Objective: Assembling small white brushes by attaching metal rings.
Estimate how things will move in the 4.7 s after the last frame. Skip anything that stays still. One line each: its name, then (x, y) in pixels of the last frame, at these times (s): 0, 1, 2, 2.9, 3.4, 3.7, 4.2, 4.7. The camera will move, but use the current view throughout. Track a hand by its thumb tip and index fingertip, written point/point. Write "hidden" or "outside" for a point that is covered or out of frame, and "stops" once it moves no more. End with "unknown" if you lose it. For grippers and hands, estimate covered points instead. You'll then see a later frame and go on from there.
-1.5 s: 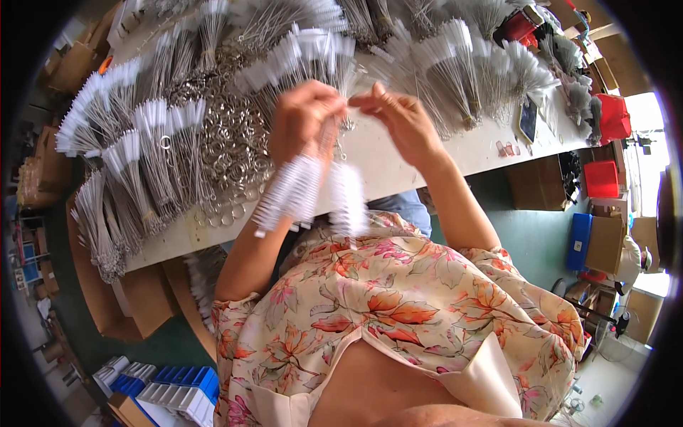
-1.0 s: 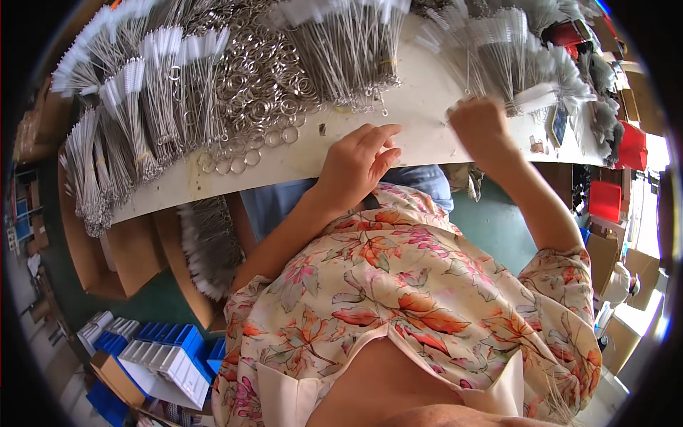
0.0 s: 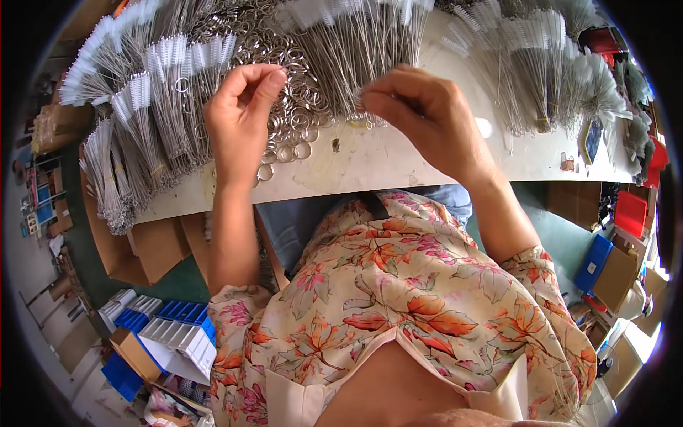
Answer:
bunch of white wire brushes: (448, 120) (307, 123) (316, 123) (339, 132) (367, 131) (368, 143) (373, 136) (396, 135)
metal ring: (284, 75) (266, 123) (278, 118) (301, 128) (287, 118) (295, 129) (293, 135) (315, 165)
left hand: (281, 76)/(281, 77) (264, 145)/(243, 109) (267, 131)/(272, 95) (293, 142)/(288, 110) (281, 126)/(278, 99) (283, 143)/(279, 132) (286, 146)/(261, 142) (221, 94)/(213, 88)
right hand: (374, 105)/(368, 101) (275, 124)/(273, 128) (299, 127)/(297, 124) (305, 152)/(314, 138) (307, 129)/(305, 118) (314, 123)/(305, 112) (325, 133)/(301, 128) (339, 168)/(317, 161)

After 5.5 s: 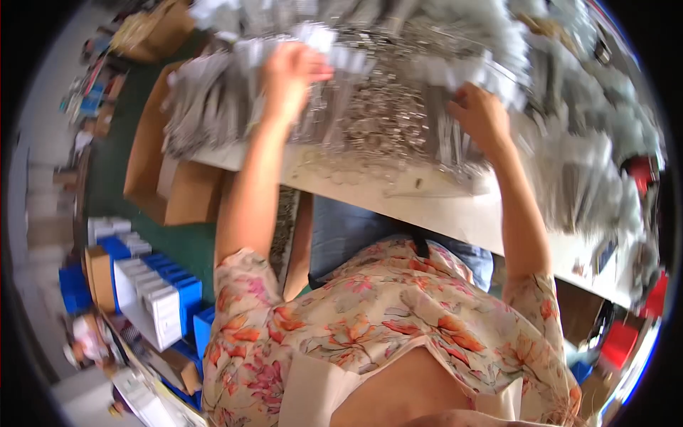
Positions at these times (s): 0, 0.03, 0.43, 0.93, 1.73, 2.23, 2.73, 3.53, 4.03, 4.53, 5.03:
bunch of white wire brushes: (443, 191) (443, 191) (443, 191) (443, 191) (443, 191) (443, 191) (443, 191) (443, 191) (443, 191) (443, 191) (468, 207)
metal ring: (389, 189) (389, 189) (385, 189) (385, 189) (385, 189) (385, 189) (385, 189) hidden hidden (388, 187) (413, 184)
second bunch of white wire brushes: hidden hidden hidden hidden hidden hidden (590, 161) (504, 204) (480, 227) (557, 249) (465, 252)
left hand: (314, 55)/(312, 54) (302, 44)/(302, 42) (217, 96)/(210, 102) (212, 95)/(210, 100) (199, 101)/(195, 104) (197, 106)/(200, 90) (461, 111)/(472, 116) (475, 204)/(497, 163) (459, 211)/(461, 193) (381, 188)/(373, 183) (402, 179)/(414, 172)
right hand: (455, 103)/(461, 103) (454, 104)/(461, 104) (526, 75)/(521, 76) (554, 159)/(552, 155) (638, 172)/(633, 173) (610, 210)/(611, 213) (608, 151)/(590, 146) (519, 158)/(503, 156) (462, 198)/(452, 209) (514, 229)/(513, 225) (426, 211)/(425, 206)

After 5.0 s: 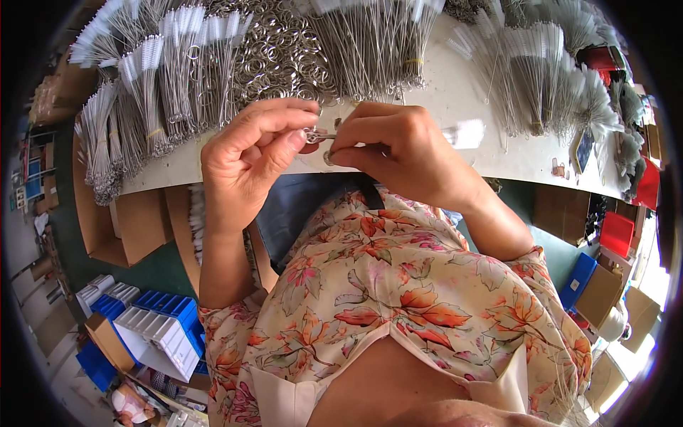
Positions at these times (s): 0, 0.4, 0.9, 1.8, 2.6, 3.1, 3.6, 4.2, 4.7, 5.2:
bunch of white wire brushes: (400, 135) (360, 147) (367, 146) (331, 151) (280, 154) (287, 157) (299, 160) (297, 192) (230, 275) (211, 233)
metal ring: (309, 133) (325, 116) (332, 99) (315, 64) (276, 64) hidden hidden (284, 106) hidden hidden
second bunch of white wire brushes: (411, 192) (391, 176) (375, 122) (389, 115) (289, 155) (304, 156) (306, 163) (296, 206) (223, 289) (211, 235)
left hand: (297, 133)/(308, 118) (307, 127)/(320, 92) (306, 104)/(310, 57) (288, 58)/(307, 57) (254, 47)/(275, 49) (255, 87)/(272, 75) (290, 156)/(280, 153) (287, 193)/(291, 189) (250, 270)/(202, 238) (249, 207)/(250, 197)
right hand: (343, 158)/(342, 152) (359, 151)/(352, 153) (343, 101)/(341, 94) (337, 72)/(332, 76) (279, 88)/(282, 86) (297, 64)/(297, 71) (299, 53)/(293, 68) (280, 98)/(269, 109) (211, 277)/(202, 273) (265, 224)/(240, 219)

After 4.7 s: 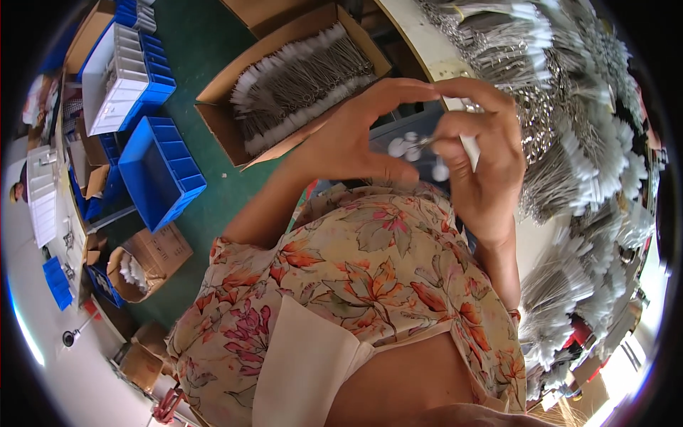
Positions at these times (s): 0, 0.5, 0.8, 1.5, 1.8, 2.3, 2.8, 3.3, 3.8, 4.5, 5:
bunch of white wire brushes: (411, 147) (317, 74) hidden hidden hidden hidden hidden hidden hidden hidden hidden
second bunch of white wire brushes: (425, 155) (320, 77) hidden hidden hidden hidden hidden hidden hidden hidden hidden
third bunch of white wire brushes: hidden hidden hidden hidden hidden hidden (575, 16) (605, 49) hidden hidden hidden
left hand: (422, 169)/(433, 101) (380, 113)/(385, 109) (378, 86)/(384, 71) outside outside (532, 14)/(523, 9) (557, 13)/(550, 9) (590, 38)/(588, 37) (589, 162)/(594, 142) (609, 148)/(598, 109) (575, 18)/(574, 27)
right hand: (433, 135)/(446, 127) (429, 154)/(427, 126) (454, 156)/(453, 135) (604, 172)/(602, 164) (619, 155)/(615, 152) (644, 182)/(635, 175) (622, 178)/(620, 175) (599, 219)/(597, 220) (592, 201)/(593, 200) (605, 181)/(605, 179) (634, 240)/(632, 234)

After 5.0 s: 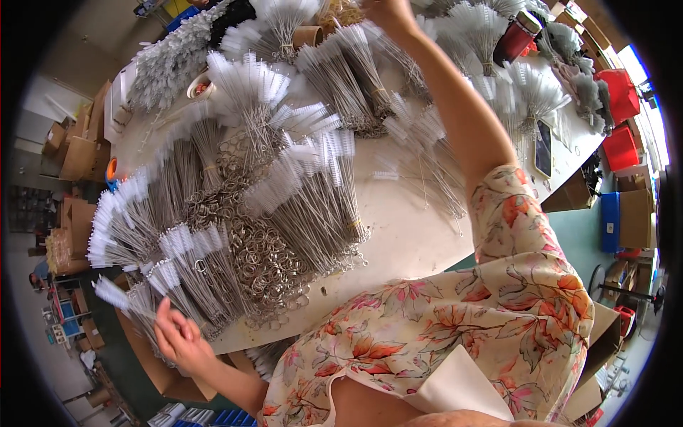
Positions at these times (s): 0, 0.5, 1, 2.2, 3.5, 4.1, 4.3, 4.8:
third bunch of white wire brushes: (133, 306) (164, 336) (179, 311) (195, 296) (185, 286) (298, 315) (284, 275) (309, 314)
left hand: (161, 318)/(165, 299) (185, 345)/(192, 332) (207, 330)/(214, 316) (228, 309)/(239, 299) (225, 295)/(230, 278) (281, 273)/(271, 274) (285, 297)/(250, 294) (305, 323)/(289, 315)
right hand: outside (403, 39)/(419, 35) (299, 12)/(286, 18) (242, 91)/(252, 79) (211, 109)/(203, 122) (272, 237)/(263, 251) (279, 256)/(270, 265) (301, 315)/(305, 318)

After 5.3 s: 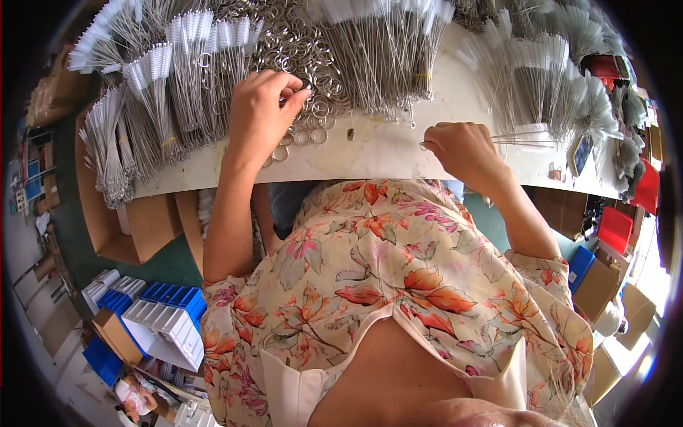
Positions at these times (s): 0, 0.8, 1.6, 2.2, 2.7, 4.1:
third bunch of white wire brushes: (502, 139) (382, 82) (437, 81) (375, 75) (386, 82) (393, 113)
metal ring: (306, 91) (305, 55) (319, 79) (327, 63) (336, 83) (327, 107)
left hand: (302, 89)/(297, 85) (292, 52)/(303, 49) (313, 92)/(312, 55) (317, 75)/(313, 35) (322, 94)/(325, 52) (319, 114)/(315, 76)
right hand: (441, 141)/(439, 142) (359, 70)/(355, 65) (335, 113)/(340, 104) (350, 63)/(336, 73) (352, 84)/(349, 75) (353, 125)/(353, 116)

